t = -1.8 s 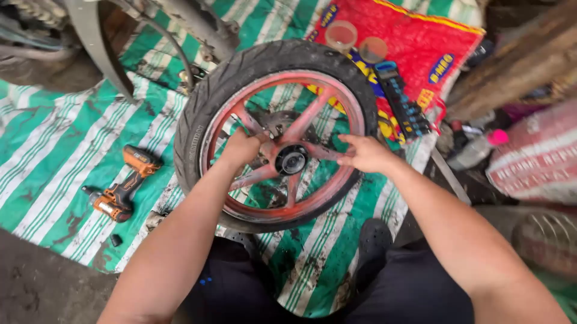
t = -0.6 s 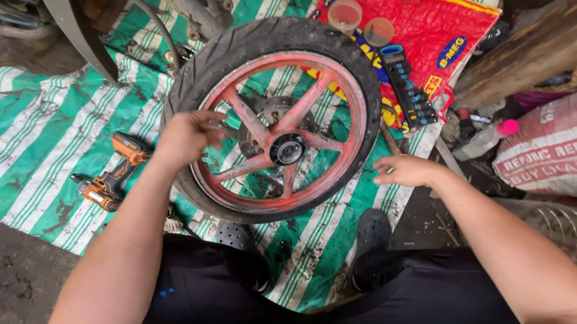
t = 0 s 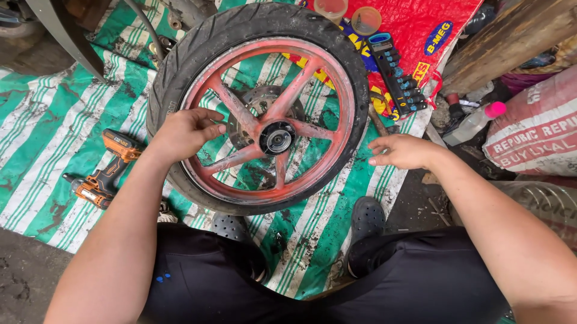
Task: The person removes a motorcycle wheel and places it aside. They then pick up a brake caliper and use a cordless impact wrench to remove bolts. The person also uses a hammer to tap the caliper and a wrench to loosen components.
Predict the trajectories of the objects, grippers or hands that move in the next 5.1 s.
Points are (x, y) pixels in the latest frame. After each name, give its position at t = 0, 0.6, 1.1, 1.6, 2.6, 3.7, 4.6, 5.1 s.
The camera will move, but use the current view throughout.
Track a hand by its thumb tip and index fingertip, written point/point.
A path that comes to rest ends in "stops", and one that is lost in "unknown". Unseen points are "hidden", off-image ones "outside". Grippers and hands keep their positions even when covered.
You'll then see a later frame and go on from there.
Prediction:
motorcycle wheel with red rim: (260, 110) (266, 116) (270, 119) (274, 123) (288, 134) (387, 179) (449, 162) (450, 135)
left hand: (220, 131)/(220, 122) (192, 104)/(187, 102) (194, 121)/(160, 107) (198, 128)/(174, 105) (240, 131)/(210, 109) (363, 192)/(352, 157) (523, 143)/(502, 126) (532, 104)/(502, 98)
right hand: (373, 162)/(372, 149) (366, 163)/(365, 150) (359, 164)/(357, 149) (337, 150)/(334, 133) (258, 117)/(279, 86) (432, 99)/(401, 90) (486, 293)/(522, 214) (554, 223)/outside

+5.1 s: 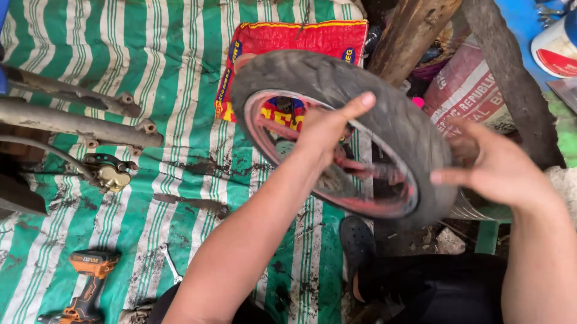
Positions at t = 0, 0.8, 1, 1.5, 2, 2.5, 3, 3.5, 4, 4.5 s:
motorcycle wheel with red rim: (343, 140) (307, 108) (298, 102) (301, 86) (233, 65) (201, 25) outside outside outside (147, 4)
left hand: (366, 103)/(357, 102) (235, 54)/(255, 66) (197, 114)/(206, 113) (251, 186)/(244, 173) (310, 134)/(258, 99) outside (189, 24)/(170, 34) outside (248, 152)/(241, 150) (260, 193)/(265, 193)
right hand: (436, 183)/(453, 118) (395, 137)/(404, 100) (357, 111)/(382, 75) (342, 106)/(374, 56) (246, 78)/(262, 26) (256, 103)/(271, 50) (164, 7)/outside (174, 53)/(179, 1) outside (254, 69)/(249, 55)

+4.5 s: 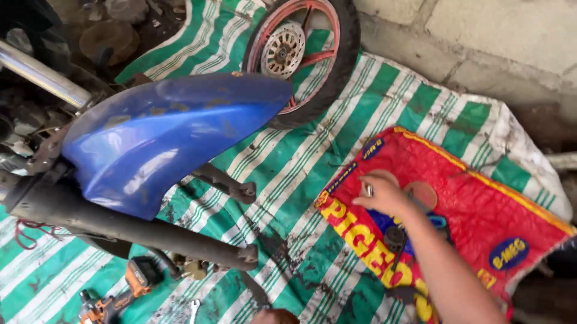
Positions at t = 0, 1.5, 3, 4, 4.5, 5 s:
left hand: outside (189, 287)/(190, 264) (177, 221)/(178, 214) outside outside outside/(32, 322)
right hand: (356, 200)/(359, 182) outside outside outside outside outside

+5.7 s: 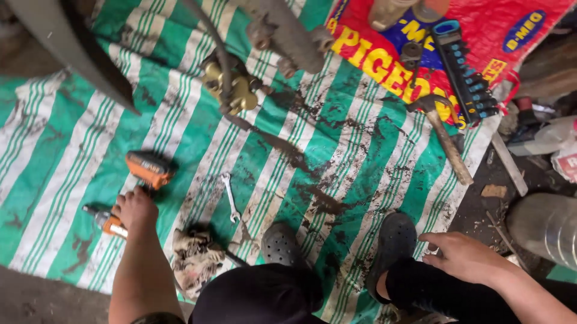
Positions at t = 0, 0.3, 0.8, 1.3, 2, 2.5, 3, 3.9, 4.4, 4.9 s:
orange and black cordless impact wrench: (135, 193) (158, 192) (307, 209) (392, 243) (430, 209) (449, 184) (428, 191) (427, 197) (423, 211) (418, 215)
left hand: (143, 198)/(141, 192) (164, 202)/(154, 193) (293, 213)/(295, 197) (429, 266)/(394, 212) (391, 206)/(437, 186) (443, 186)/(459, 176) (429, 191)/(456, 172) (426, 215)/(449, 189) (440, 213)/(457, 205) (455, 203)/(445, 183)
right hand: (428, 260)/(422, 239) (418, 268)/(409, 246) (355, 257)/(362, 203) (397, 258)/(401, 218) (439, 241)/(455, 207) (473, 244)/(496, 230) (565, 284)/outside outside (466, 192)/(461, 179) (447, 116)/(450, 110)

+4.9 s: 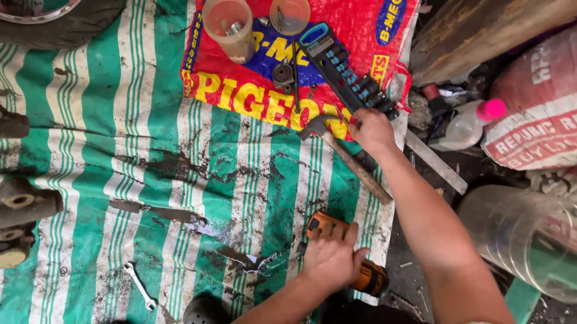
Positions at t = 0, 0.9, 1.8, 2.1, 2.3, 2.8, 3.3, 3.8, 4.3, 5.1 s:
orange and black cordless impact wrench: (347, 255) (333, 239) (336, 231) stops
large translucent plastic cup of sockets: (229, 29) (229, 29) (227, 26) (208, 46) (208, 48) (212, 45) (213, 47) (213, 49) (214, 53) (216, 56)
left hand: (365, 248)/(353, 222) (355, 229)/(357, 217) (282, 172)/(287, 162) (224, 115)/(215, 78) (226, 115)/(214, 71) (233, 119)/(212, 72) (232, 119)/(212, 71) (231, 118)/(211, 72) (231, 120)/(212, 72) (229, 121)/(216, 71)
right hand: (355, 126)/(356, 118) (297, 66)/(296, 59) (243, 59)/(246, 53) (234, 77)/(232, 65) (273, 41)/(269, 36) (286, 31)/(288, 27) (288, 9)/(284, 3) outside/(281, 2) (298, 39)/(297, 36) (285, 50)/(294, 47)

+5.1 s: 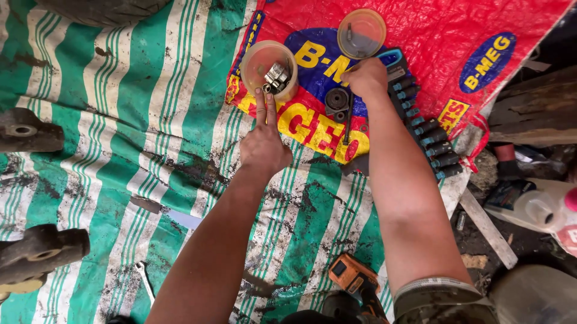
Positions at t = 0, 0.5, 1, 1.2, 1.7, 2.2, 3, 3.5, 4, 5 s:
orange and black cordless impact wrench: (357, 283) (357, 283) (357, 283) (357, 283) (357, 283) (357, 283) (369, 297) (370, 306) (370, 306) (371, 292)
large translucent plastic cup of sockets: (270, 72) (285, 57) stops
small silver socket: hidden (389, 161) outside outside outside outside hidden hidden hidden hidden
left hand: (271, 148)/(267, 92) (353, 187)/(343, 151) outside outside outside outside (367, 290)/(361, 283) (361, 292)/(355, 291) (377, 300)/(367, 286) (364, 268)/(353, 271)
right hand: (343, 71)/(353, 69) (385, 142)/(384, 149) outside outside outside outside (371, 320)/(383, 286) outside/(381, 300) outside/(382, 304) outside/(382, 295)

